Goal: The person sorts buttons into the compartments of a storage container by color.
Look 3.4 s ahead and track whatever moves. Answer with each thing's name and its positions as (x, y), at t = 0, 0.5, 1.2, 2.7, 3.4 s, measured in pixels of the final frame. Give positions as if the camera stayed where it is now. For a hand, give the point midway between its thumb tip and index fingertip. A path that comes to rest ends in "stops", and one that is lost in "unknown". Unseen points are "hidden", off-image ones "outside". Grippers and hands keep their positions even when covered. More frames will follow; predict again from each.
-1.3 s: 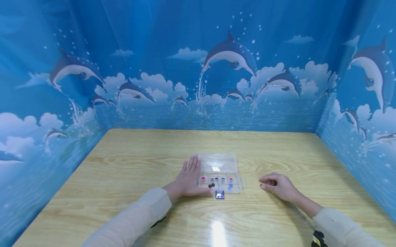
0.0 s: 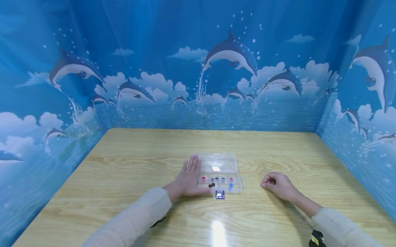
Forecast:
small red button: (260, 184) (259, 183) (253, 181) (239, 172) hidden
right hand: (262, 185) (261, 183) (255, 182) (242, 174) unknown

